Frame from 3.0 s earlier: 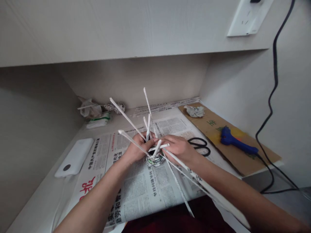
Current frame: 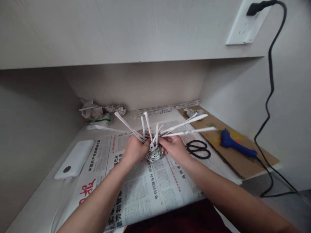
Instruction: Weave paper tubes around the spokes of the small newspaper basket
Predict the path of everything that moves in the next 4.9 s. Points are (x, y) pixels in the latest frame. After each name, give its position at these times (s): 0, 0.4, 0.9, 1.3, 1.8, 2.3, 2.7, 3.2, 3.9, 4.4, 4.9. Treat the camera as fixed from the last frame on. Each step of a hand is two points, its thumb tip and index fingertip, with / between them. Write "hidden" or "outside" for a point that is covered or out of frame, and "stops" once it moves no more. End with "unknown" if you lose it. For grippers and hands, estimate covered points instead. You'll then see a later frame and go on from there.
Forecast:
small woven newspaper basket with paper tube spokes: (154, 151) (151, 148) (145, 144) (146, 144) (148, 146) (151, 146) stops
left hand: (151, 139)/(153, 136) (147, 136)/(149, 134) (142, 134)/(143, 133) (143, 135)/(144, 133) (146, 135)/(147, 134) (149, 135)/(147, 135) (149, 135)/(148, 134) (149, 135)/(149, 134) (150, 136)/(151, 137) stops
right hand: (156, 137)/(159, 142) (152, 135)/(151, 133) (148, 142)/(143, 135) (149, 136)/(148, 135) (151, 136)/(151, 131) (151, 133)/(150, 132) (152, 133)/(151, 135) (153, 132)/(154, 133) stops

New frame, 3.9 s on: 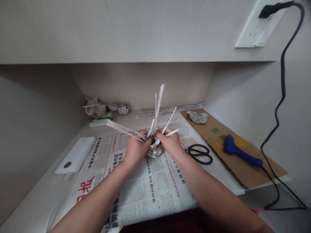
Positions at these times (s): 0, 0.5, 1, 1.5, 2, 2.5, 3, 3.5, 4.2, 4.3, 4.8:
left hand: (151, 137)/(153, 138) (151, 136)/(153, 137) (150, 137)/(152, 138) (150, 136)/(151, 131) (152, 135)/(151, 134) stops
right hand: (156, 133)/(156, 132) (156, 134)/(155, 133) (156, 135)/(155, 133) (155, 135)/(154, 131) (154, 136)/(153, 132) (154, 131)/(158, 131) (153, 140)/(153, 136) (158, 144)/(153, 137) (157, 137)/(155, 137) (158, 137)/(154, 136) (158, 137)/(156, 139)

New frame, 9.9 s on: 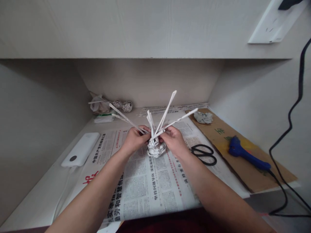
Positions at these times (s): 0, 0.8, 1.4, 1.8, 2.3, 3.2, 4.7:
right hand: (158, 132)/(160, 131) (155, 132)/(159, 133) (152, 138)/(153, 131) (149, 140)/(151, 134) (154, 132)/(154, 135) (157, 134)/(151, 134) (158, 143)/(158, 140)

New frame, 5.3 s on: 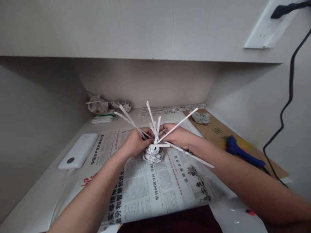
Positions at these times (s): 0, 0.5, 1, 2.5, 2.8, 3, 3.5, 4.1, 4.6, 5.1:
left hand: (154, 141)/(156, 139) (156, 143)/(156, 139) (154, 143)/(155, 141) (144, 144)/(143, 139) (146, 143)/(146, 141) (147, 142)/(148, 142) (150, 143)/(152, 141) (148, 142)/(151, 143) (152, 141)/(152, 142) (150, 140)/(150, 142)
right hand: (157, 142)/(157, 134) (162, 145)/(160, 142) (158, 141)/(158, 139) unknown

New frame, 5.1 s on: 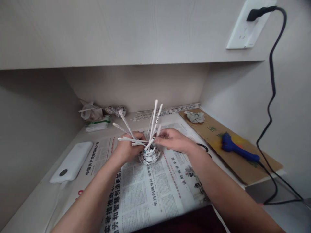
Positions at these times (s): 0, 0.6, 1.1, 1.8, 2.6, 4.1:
left hand: (146, 144)/(145, 146) (149, 144)/(146, 145) (148, 144)/(146, 144) (148, 141)/(148, 142) (148, 140)/(149, 140) (148, 139)/(151, 140)
right hand: (153, 139)/(154, 139) (151, 138)/(152, 139) (153, 144)/(150, 145) (154, 138)/(156, 141) (154, 137)/(154, 137) (150, 138)/(152, 136)

